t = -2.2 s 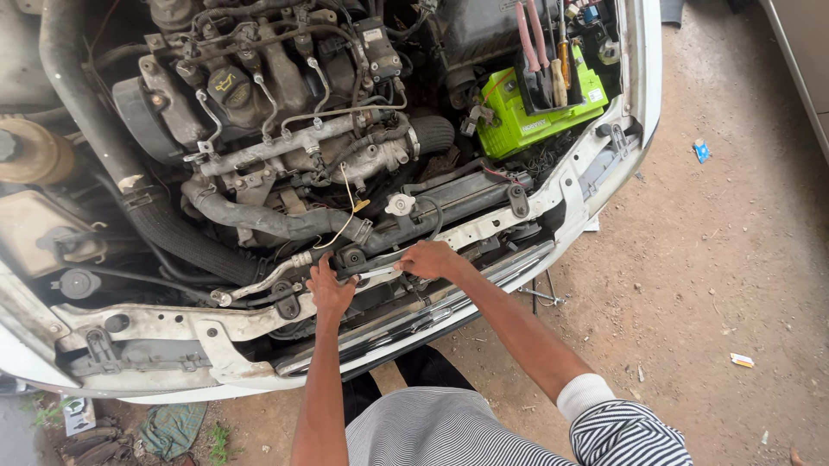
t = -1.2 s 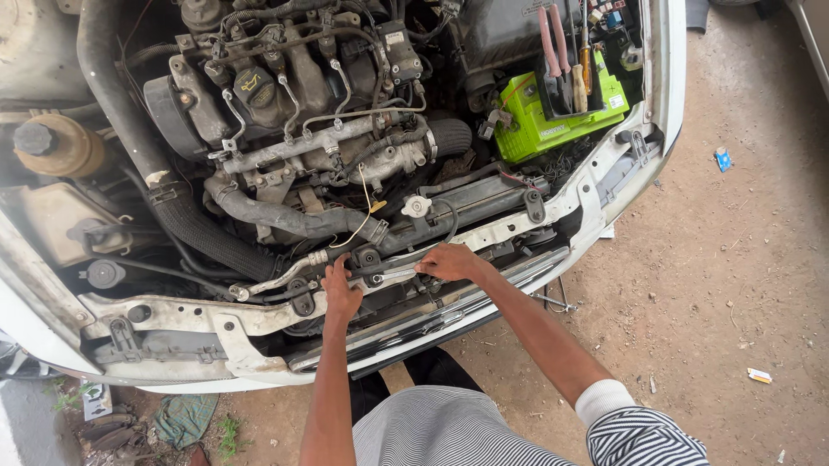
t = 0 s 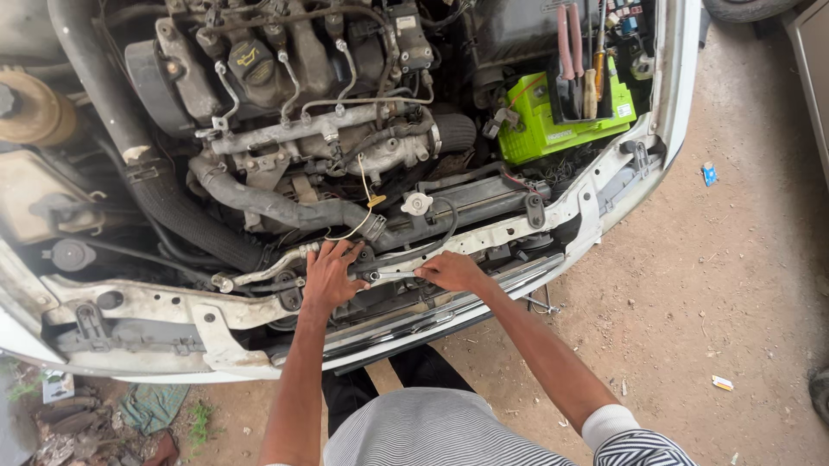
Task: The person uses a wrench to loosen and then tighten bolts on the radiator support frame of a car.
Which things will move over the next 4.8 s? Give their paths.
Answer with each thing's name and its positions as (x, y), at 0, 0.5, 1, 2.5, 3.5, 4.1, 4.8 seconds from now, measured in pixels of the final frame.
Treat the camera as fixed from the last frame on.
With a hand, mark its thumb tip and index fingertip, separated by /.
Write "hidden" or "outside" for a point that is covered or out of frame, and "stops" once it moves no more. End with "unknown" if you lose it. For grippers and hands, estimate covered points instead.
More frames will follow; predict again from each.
silver ring wrench: (407, 273) (403, 271) (401, 276) (399, 280) (398, 269) (381, 308) (362, 313)
left hand: (368, 291)/(360, 244) (369, 290)/(361, 244) (369, 280)/(361, 245) (358, 279)/(341, 248) (362, 285)/(343, 247) (364, 285)/(344, 247) (341, 272)/(333, 253)
right hand: (417, 274)/(429, 281) (411, 268)/(420, 269) (408, 275)/(415, 280) (405, 279)/(420, 288) (399, 271)/(423, 267) (386, 313)/(384, 342) (359, 323)/(355, 354)

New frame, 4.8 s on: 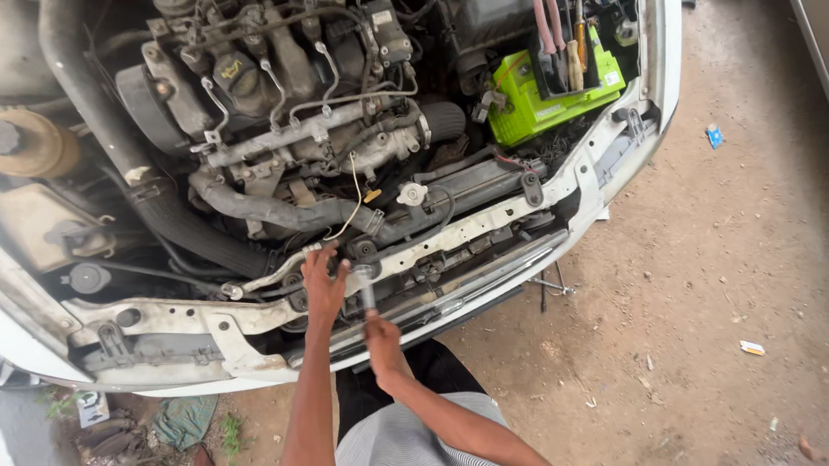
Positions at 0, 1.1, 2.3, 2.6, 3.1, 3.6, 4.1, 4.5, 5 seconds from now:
silver ring wrench: (369, 302) (408, 261) (396, 255) (400, 258) (399, 265) (401, 267) (403, 270) (404, 274) (397, 276)
left hand: (346, 265)/(336, 247) (369, 274)/(343, 243) stops
right hand: (367, 311)/(366, 342) (411, 258)/(428, 260) (397, 255)/(424, 243) (402, 254)/(439, 250) (402, 264)/(432, 256) (408, 267)/(425, 259) (409, 286)/(430, 269) (410, 288)/(430, 276) (398, 279)/(420, 287)

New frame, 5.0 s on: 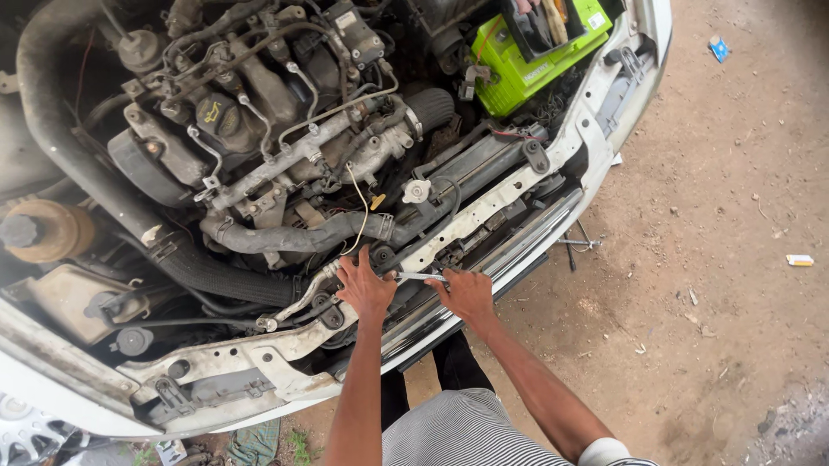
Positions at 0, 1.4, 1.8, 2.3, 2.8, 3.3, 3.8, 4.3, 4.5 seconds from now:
silver ring wrench: (425, 277) (539, 248) (589, 233) (588, 167) (582, 172) (587, 170) (569, 202) (566, 215) (569, 211)
left hand: (391, 280)/(366, 249) (365, 291)/(354, 269) (458, 265)/(449, 245) (543, 207)/(530, 196) (558, 175)/(556, 169) (556, 170)/(556, 167) (560, 176)/(548, 165) (547, 170)/(547, 163) (555, 172)/(550, 165)
right hand: (427, 281)/(449, 283) (550, 263)/(552, 275) (604, 244)/(604, 256) (601, 169)/(604, 172) (595, 170)/(598, 176) (601, 170)/(602, 177) (579, 203)/(586, 223) (569, 219)/(566, 232) (573, 215)/(573, 230)

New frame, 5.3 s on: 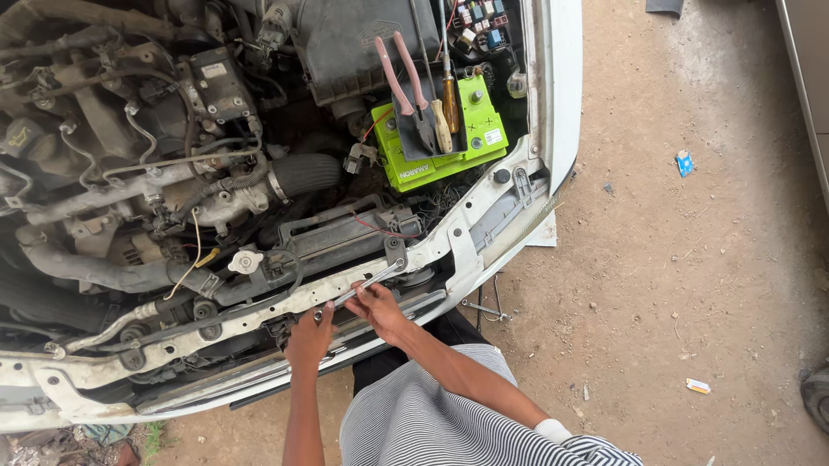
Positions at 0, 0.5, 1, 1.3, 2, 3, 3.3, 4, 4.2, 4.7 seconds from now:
silver ring wrench: (358, 290) (362, 249) (396, 235) hidden hidden (418, 260) (416, 261) (400, 319) (396, 321) (353, 332)
left hand: (330, 306)/(328, 321) (326, 228)/(317, 226) (382, 187)/(386, 172) (432, 193)/(441, 189) (419, 248)/(413, 223) (393, 267)/(387, 266) stops
right hand: (359, 286)/(353, 288) (422, 280)/(419, 284) (412, 265)/(413, 254) (404, 266)/(410, 260) (428, 256)/(423, 254) (419, 260)/(416, 257) (418, 261)/(415, 257) (395, 289)/(392, 298) (396, 292)/(390, 298) (350, 339)/(343, 322)

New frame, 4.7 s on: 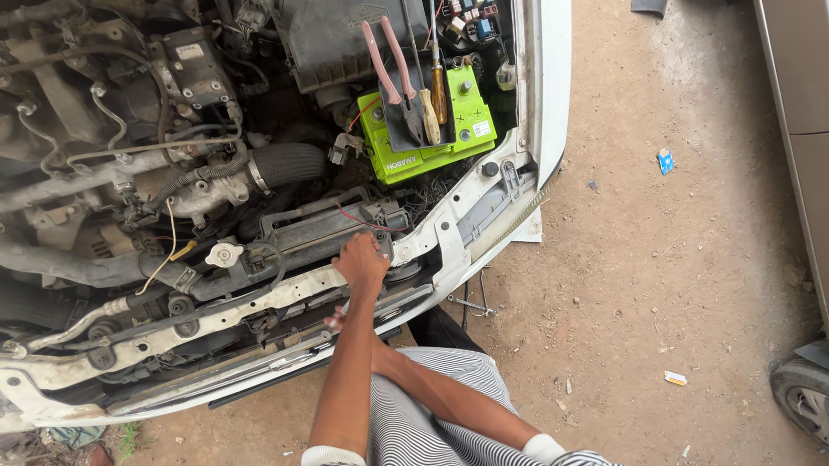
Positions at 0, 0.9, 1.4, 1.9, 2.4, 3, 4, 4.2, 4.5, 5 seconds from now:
silver ring wrench: (339, 321) (343, 315) (309, 319) (379, 209) (431, 260) (348, 303) (386, 214) (381, 205) (381, 207) (417, 229)
left hand: (380, 260)/(375, 251) (386, 256)/(376, 245) (387, 258)/(378, 247) (378, 258)/(378, 234) (384, 258)/(375, 239) (382, 257)/(375, 232) (380, 258)/(374, 242) stops
right hand: (337, 328)/(329, 311) (330, 321)/(317, 314) (323, 308)/(308, 284) (371, 175)/(370, 161) (467, 259)/(472, 265) (415, 347)/(406, 342) (381, 183)/(379, 163) (409, 202)/(402, 179) (393, 197)/(367, 193) (443, 213)/(434, 205)

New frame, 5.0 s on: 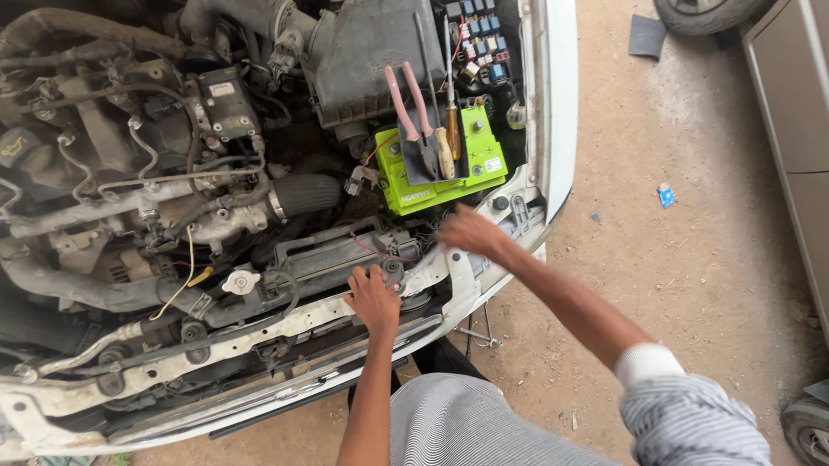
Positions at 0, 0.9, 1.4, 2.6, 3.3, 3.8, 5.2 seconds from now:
silver ring wrench: (424, 260) (356, 312) (353, 283) (391, 319) (376, 240) (431, 273) (402, 256)
left hand: (391, 288)/(380, 277) (306, 331)/(301, 332) (319, 271)/(305, 277) (398, 371)/(402, 360) (367, 205)/(358, 188) (472, 271)/(482, 260) (432, 201)/(422, 184)
right hand: (449, 246)/(441, 238) (336, 314)/(324, 323) (360, 320)/(356, 331) (490, 336)/(481, 341) (467, 329)/(460, 337) (479, 334)/(471, 339) (483, 336)/(475, 342)

